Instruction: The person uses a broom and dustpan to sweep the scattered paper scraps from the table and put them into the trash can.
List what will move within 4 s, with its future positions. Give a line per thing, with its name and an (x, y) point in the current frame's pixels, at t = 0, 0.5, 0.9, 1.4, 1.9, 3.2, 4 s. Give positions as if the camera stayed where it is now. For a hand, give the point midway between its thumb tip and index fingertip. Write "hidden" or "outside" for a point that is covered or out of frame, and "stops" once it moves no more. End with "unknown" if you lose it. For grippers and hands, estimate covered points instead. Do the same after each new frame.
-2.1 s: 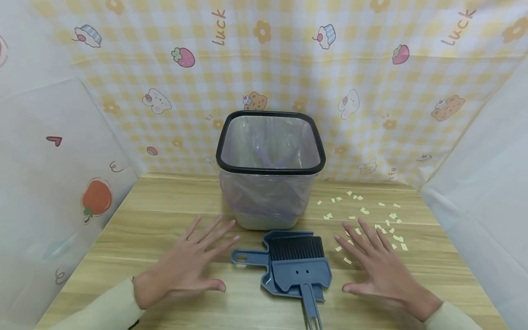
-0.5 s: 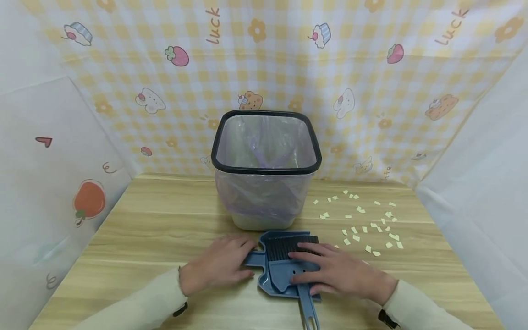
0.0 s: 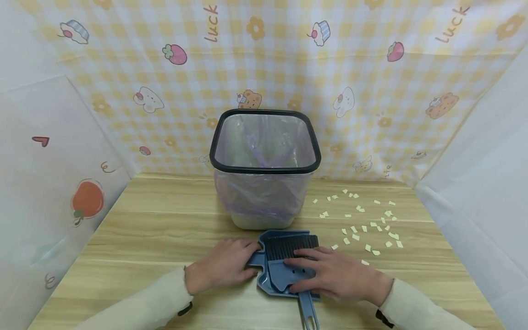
blue hand brush with black bristles: (296, 267) (296, 266) (296, 266) (298, 264) (299, 262) (336, 244) (338, 252)
right hand: (296, 292) (296, 290) (298, 290) (299, 287) (307, 277) (334, 247) (331, 248)

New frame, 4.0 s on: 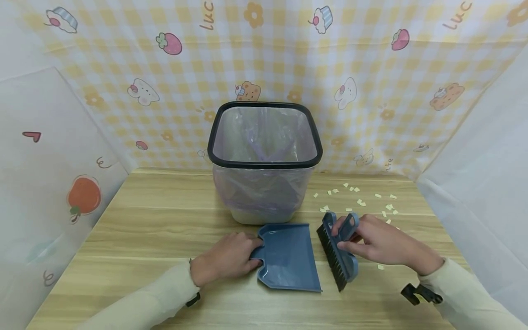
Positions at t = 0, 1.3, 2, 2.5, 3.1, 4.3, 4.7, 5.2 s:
blue hand brush with black bristles: (339, 248) (352, 237) (387, 233) (382, 233) (364, 233) (399, 251) (389, 253) (362, 241)
bunch of pale yellow paper scraps: (363, 237) (363, 237) (363, 237) (363, 237) (353, 241) (345, 247) (345, 247) (340, 246)
right hand: (333, 244) (347, 228) (380, 226) (375, 229) (358, 233) (391, 244) (380, 246) (353, 238)

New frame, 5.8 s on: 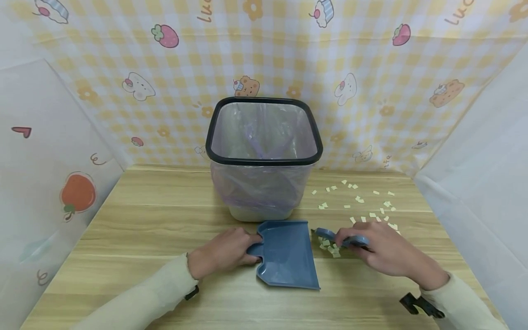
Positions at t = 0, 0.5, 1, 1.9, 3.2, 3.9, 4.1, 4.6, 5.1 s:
blue hand brush with black bristles: (343, 239) (362, 243) (341, 246) (305, 246) (353, 224) (338, 193) (331, 189) (325, 195) (332, 215)
bunch of pale yellow paper scraps: (329, 247) (328, 248) (327, 248) (292, 252) (284, 254) stops
right hand: (341, 248) (352, 240) (332, 243) (300, 239) (350, 216) (331, 187) (324, 184) (320, 198) (328, 222)

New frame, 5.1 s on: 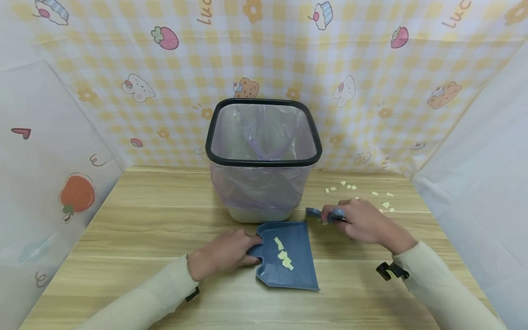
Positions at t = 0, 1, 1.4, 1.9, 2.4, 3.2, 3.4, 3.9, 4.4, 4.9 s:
blue plastic dustpan: (285, 255) (284, 255) (285, 255) (285, 254) (284, 254) (285, 254) (285, 254) (286, 256) (288, 260) (295, 264)
blue hand brush with black bristles: (332, 216) (350, 239) (341, 244) (318, 244) (298, 241) (333, 241) (339, 243) (342, 245) stops
bunch of pale yellow paper scraps: (284, 256) (284, 256) (284, 256) (284, 256) (283, 255) (282, 255) (282, 255) (283, 257) (284, 261) (291, 264)
right hand: (327, 223) (345, 247) (332, 242) (311, 240) (291, 239) (327, 232) (334, 234) stops

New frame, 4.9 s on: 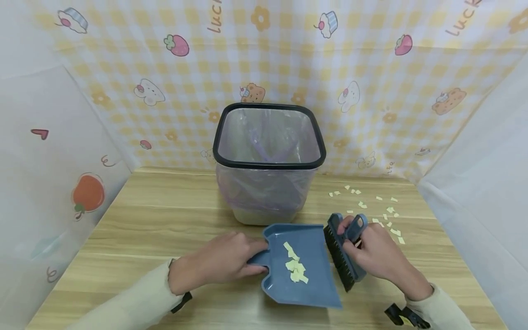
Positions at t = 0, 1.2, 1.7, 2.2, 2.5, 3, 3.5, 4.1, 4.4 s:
blue plastic dustpan: (298, 265) (318, 222) (295, 153) (263, 124) (255, 118) (264, 119) (266, 110) (261, 107) (261, 112)
bunch of pale yellow paper scraps: (295, 265) (317, 224) (294, 158) (262, 129) (255, 122) hidden hidden hidden hidden
left hand: (263, 265) (270, 218) (248, 159) (227, 126) (222, 121) (229, 116) (228, 113) (221, 112) (216, 117)

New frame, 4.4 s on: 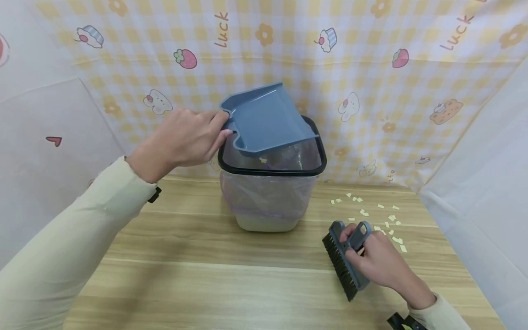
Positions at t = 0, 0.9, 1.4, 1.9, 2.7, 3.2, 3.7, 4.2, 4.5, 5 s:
blue plastic dustpan: (264, 120) (294, 165) (307, 210) (306, 246) (297, 266) stops
blue hand brush with black bristles: (347, 258) (346, 258) (350, 273) (357, 259) (349, 258) (349, 258) (348, 257) (348, 257) (348, 257) (363, 234)
left hand: (222, 125) (241, 167) (253, 205) (260, 239) (264, 259) (265, 258) (268, 260) stops
right hand: (343, 248) (343, 247) (346, 251) (343, 247) (345, 247) (346, 247) (345, 247) (344, 247) (345, 247) (361, 224)

